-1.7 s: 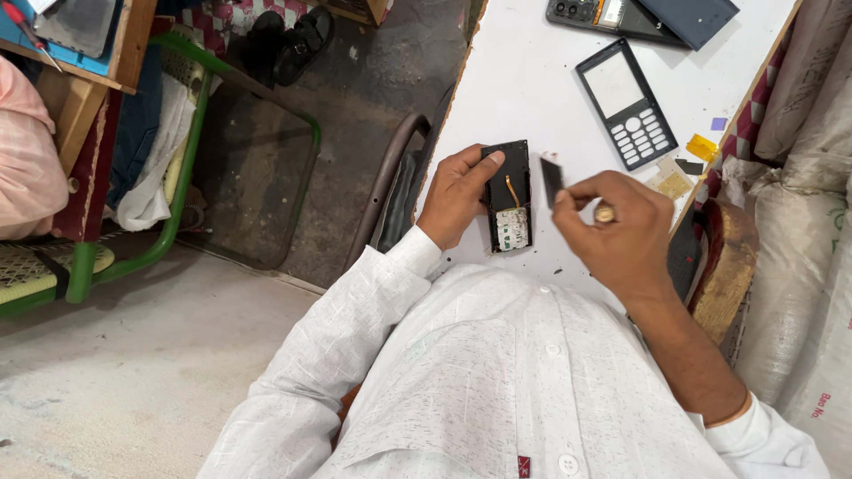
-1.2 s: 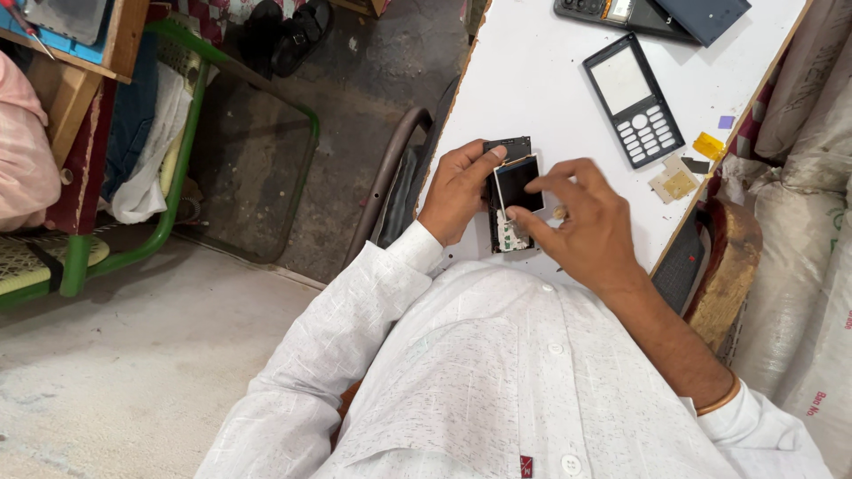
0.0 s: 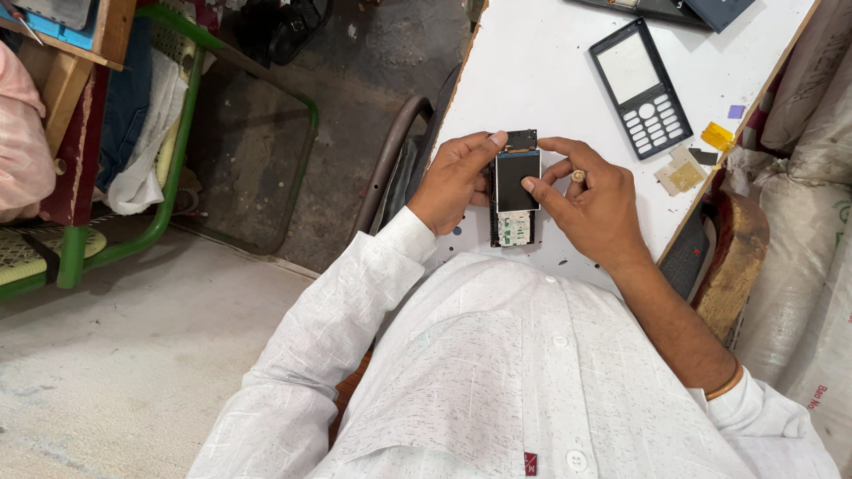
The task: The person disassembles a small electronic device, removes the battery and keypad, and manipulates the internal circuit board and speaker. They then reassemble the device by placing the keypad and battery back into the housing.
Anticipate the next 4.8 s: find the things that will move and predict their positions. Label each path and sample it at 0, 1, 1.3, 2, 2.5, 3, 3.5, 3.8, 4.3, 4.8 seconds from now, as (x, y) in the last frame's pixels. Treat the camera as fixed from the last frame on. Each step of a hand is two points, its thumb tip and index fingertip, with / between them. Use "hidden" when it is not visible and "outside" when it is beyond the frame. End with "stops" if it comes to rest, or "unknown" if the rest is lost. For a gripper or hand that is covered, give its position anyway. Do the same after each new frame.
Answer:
black phone chassis with circuit board: (513, 189) (512, 195) (511, 191) (515, 192) (515, 189) (519, 185) (526, 173) stops
small LCD screen: (518, 181) (518, 177) (516, 178) (519, 181) (524, 180) (524, 171) (536, 159) (552, 155) (574, 147) (591, 133)
copper precision screwdriver: (576, 182) (592, 168) (581, 169) (585, 172) (582, 173) (573, 180) (564, 188) (585, 184) (644, 170) (657, 158)
left hand: (498, 135)/(515, 157) (498, 135)/(514, 158) (494, 129)/(514, 153) (506, 157)/(524, 156) (500, 143)/(521, 157) (497, 134)/(522, 144) (494, 128)/(518, 135) (490, 124)/(517, 138) (486, 125)/(511, 141) (487, 128)/(511, 146)
right hand: (529, 186)/(542, 145) (537, 174)/(546, 148) (533, 175)/(545, 146) (535, 174)/(548, 142) (539, 171)/(544, 152) (500, 203)/(543, 129) (522, 187)/(553, 127) (534, 180)/(563, 118) (586, 157)/(602, 123) (601, 143)/(621, 120)

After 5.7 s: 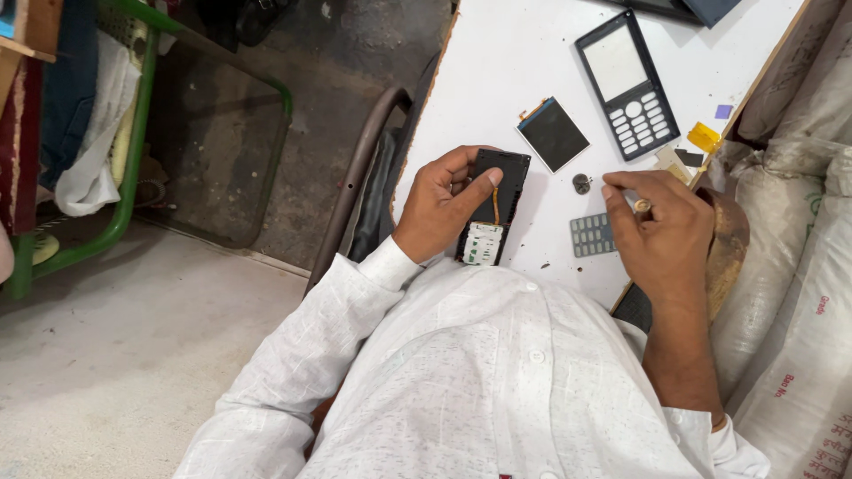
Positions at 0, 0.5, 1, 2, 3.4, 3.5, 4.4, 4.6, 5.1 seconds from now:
black phone chassis with circuit board: (493, 208) (512, 196) (505, 197) (529, 196) (511, 213) stops
copper precision screwdriver: (640, 209) (610, 210) (595, 201) (620, 214) (593, 228) (594, 227) (613, 223) (614, 222) (589, 230)
left hand: (498, 176)/(505, 161) (523, 179)/(517, 152) (522, 175)/(521, 164) (550, 185)/(551, 174) (534, 196)/(541, 185) stops
right hand: (610, 190)/(613, 176) (585, 179)/(595, 173) (582, 177)/(590, 175) (578, 188)/(583, 184) (561, 204)/(569, 194) (562, 203)/(569, 195) (558, 215)/(566, 204) (558, 216)/(566, 198) (555, 203)/(562, 193)

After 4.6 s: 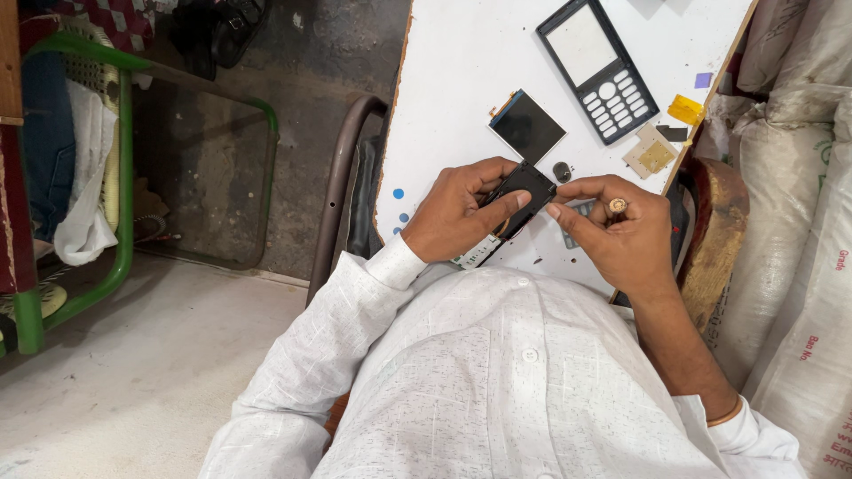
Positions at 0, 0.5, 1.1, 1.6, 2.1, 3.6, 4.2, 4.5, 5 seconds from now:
copper precision screwdriver: (615, 209) (589, 221) (629, 229) (624, 228) (600, 220) (603, 175) (605, 178) (603, 180) (596, 192)
left hand: (527, 197)/(533, 185) (524, 193)/(531, 183) (514, 175)/(524, 161) (520, 180)/(529, 163) (523, 180)/(530, 165) (530, 186)/(542, 176) (536, 194)/(541, 179) stops
right hand: (557, 208)/(563, 190) (552, 196)/(558, 186) (644, 205)/(618, 174) (618, 230)/(608, 208) (586, 223)/(586, 195) (609, 163)/(581, 171) (611, 168)/(587, 173) (606, 169)/(583, 179) (578, 183)/(573, 179)

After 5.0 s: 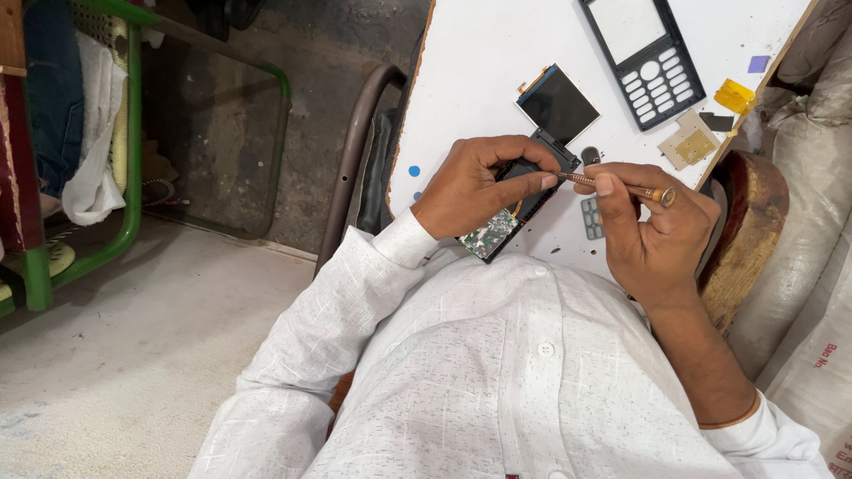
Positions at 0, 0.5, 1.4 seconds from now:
copper precision screwdriver: (618, 186) (643, 179) (640, 174)
left hand: (554, 183)/(561, 173) (555, 187)/(561, 175) (551, 189)/(552, 125)
right hand: (600, 175)/(594, 170) (637, 167)/(620, 172) (634, 161)/(617, 164)

